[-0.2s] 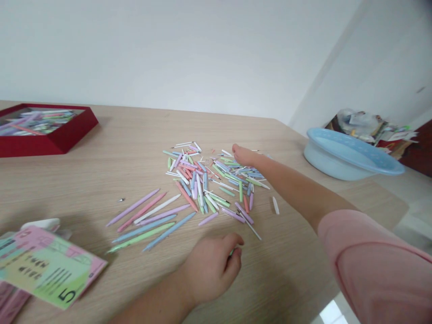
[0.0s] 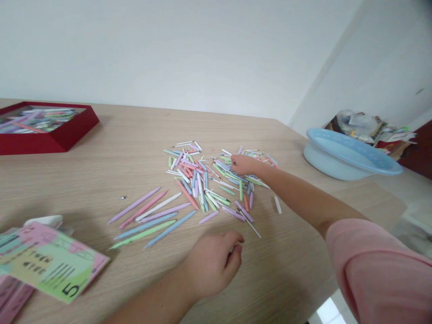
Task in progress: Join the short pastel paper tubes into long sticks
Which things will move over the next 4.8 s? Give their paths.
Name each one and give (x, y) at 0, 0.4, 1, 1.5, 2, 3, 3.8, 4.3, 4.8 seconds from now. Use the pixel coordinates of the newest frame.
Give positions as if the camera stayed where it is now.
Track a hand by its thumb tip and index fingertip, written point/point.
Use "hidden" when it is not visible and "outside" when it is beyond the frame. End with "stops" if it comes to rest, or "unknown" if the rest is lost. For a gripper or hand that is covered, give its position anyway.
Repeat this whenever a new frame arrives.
green pen barrel tube: (232, 249) (232, 249) hidden hidden hidden (217, 224) (219, 230) (223, 231) (216, 224)
small green and white plunger piece: hidden hidden hidden hidden hidden (234, 224) hidden hidden (249, 231)
left hand: (237, 250)/(243, 247) (237, 251)/(243, 247) (238, 252)/(243, 248) (238, 252)/(243, 249) (239, 251)/(244, 249) (228, 223)/(229, 220) (235, 227)/(236, 226) (241, 232)/(237, 239) (235, 228)/(229, 226)
right hand: (233, 165)/(234, 164) (231, 165)/(233, 166) (227, 165)/(229, 164) (223, 169)/(223, 165) (223, 161)/(225, 166) (239, 219)/(239, 223) (236, 230)/(233, 229) (238, 237)/(233, 239) (256, 220)/(245, 213)

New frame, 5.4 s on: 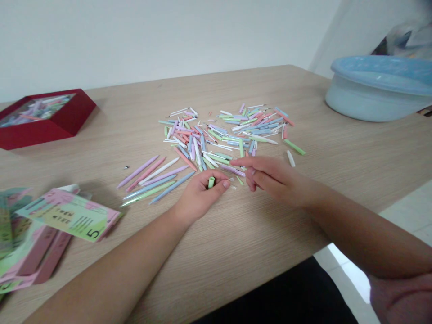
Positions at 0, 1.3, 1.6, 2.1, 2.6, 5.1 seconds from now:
green pen barrel tube: (211, 182) (214, 185) (214, 186) (222, 192) (220, 192) hidden
small green and white plunger piece: (240, 181) (240, 187) (239, 183) (234, 187) hidden (238, 182)
left hand: (230, 182)/(227, 185) (233, 185)/(231, 188) (234, 186)/(232, 190) (240, 195)/(241, 191) (236, 196)/(243, 188) unknown
right hand: (249, 174)/(232, 169) (235, 199)/(234, 191) (233, 193)/(231, 190) (232, 191)/(226, 188) (224, 194)/(215, 185) (230, 166)/(230, 168)

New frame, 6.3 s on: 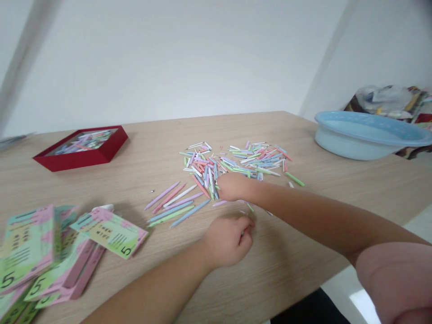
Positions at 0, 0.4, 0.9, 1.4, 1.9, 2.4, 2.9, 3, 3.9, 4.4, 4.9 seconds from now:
green pen barrel tube: hidden hidden hidden hidden (238, 222) (225, 207) (223, 206) (222, 205) (226, 207) stops
thin white pen refill: hidden hidden hidden hidden (241, 158) (234, 197) (239, 198) (240, 198) (239, 195) stops
green tapered pen tube: hidden hidden hidden hidden (249, 171) (248, 205) (252, 204) stops
left hand: (247, 234)/(253, 231) (248, 235)/(254, 228) (249, 237)/(254, 231) (251, 238)/(254, 232) (248, 219)/(251, 221) (242, 202)/(241, 208) (239, 200)/(235, 209) (237, 199)/(234, 208) (241, 205)/(239, 210) (240, 202)/(238, 206) (247, 209)/(245, 207)
right hand: (222, 193)/(223, 190) (226, 179)/(221, 170) (228, 163)/(230, 160) (225, 164)/(227, 161) (238, 167)/(241, 172) (239, 215)/(245, 222) (243, 214)/(247, 220) (243, 213)/(247, 219) (245, 213)/(247, 217) (246, 205)/(250, 215) (245, 207)/(249, 216)

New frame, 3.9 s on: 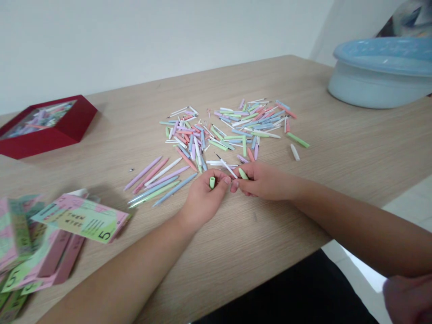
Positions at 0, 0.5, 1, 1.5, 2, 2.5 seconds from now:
green pen barrel tube: (212, 182) (209, 181) (211, 182) (214, 183) (220, 187) (207, 181)
thin white pen refill: (227, 167) (228, 164) (230, 165) (234, 160) (269, 143) (239, 192)
green tapered pen tube: (243, 174) (244, 170) (242, 173) (245, 169) (280, 157) hidden
left hand: (230, 178)/(228, 183) (228, 174)/(227, 179) (236, 181)/(234, 179) (232, 181)/(231, 184) (232, 188)/(228, 176) (221, 179)/(214, 178)
right hand: (234, 186)/(238, 189) (235, 177)/(241, 187) (234, 179)/(239, 188) (237, 174)/(242, 182) (266, 166)/(270, 174) (257, 195)/(252, 197)

